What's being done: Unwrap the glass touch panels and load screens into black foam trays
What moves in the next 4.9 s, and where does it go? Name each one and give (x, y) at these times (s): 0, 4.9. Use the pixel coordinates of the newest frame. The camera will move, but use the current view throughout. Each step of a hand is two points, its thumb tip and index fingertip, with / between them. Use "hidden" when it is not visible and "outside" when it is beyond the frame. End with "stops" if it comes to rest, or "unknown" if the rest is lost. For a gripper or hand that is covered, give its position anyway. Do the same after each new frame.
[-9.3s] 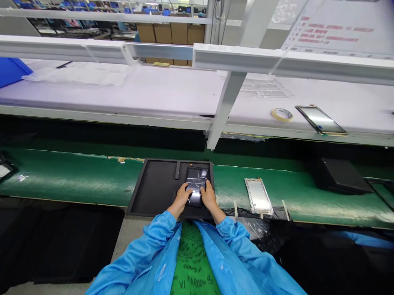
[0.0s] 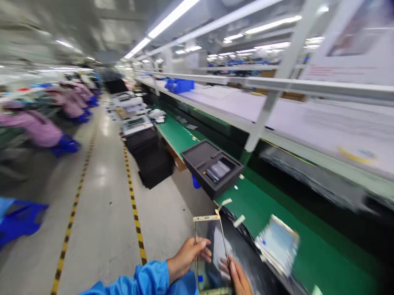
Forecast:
left hand: (205, 240)/(208, 243) (229, 232)/(227, 232)

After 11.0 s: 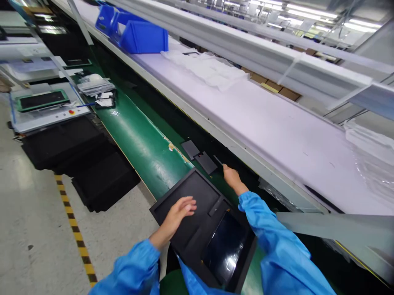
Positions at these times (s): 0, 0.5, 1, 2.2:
silver-backed LCD screen: (220, 162) (167, 191) (144, 212) (147, 259)
left hand: (190, 204)/(192, 197) (166, 192)/(169, 187) (137, 214)/(143, 207) (131, 255)/(133, 246)

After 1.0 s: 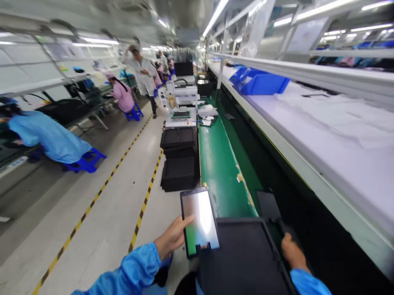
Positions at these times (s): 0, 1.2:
silver-backed LCD screen: (199, 221) (180, 266)
left hand: (195, 217)/(199, 216) (177, 247)/(179, 241)
right hand: (284, 234)/(284, 232) (195, 267)/(204, 253)

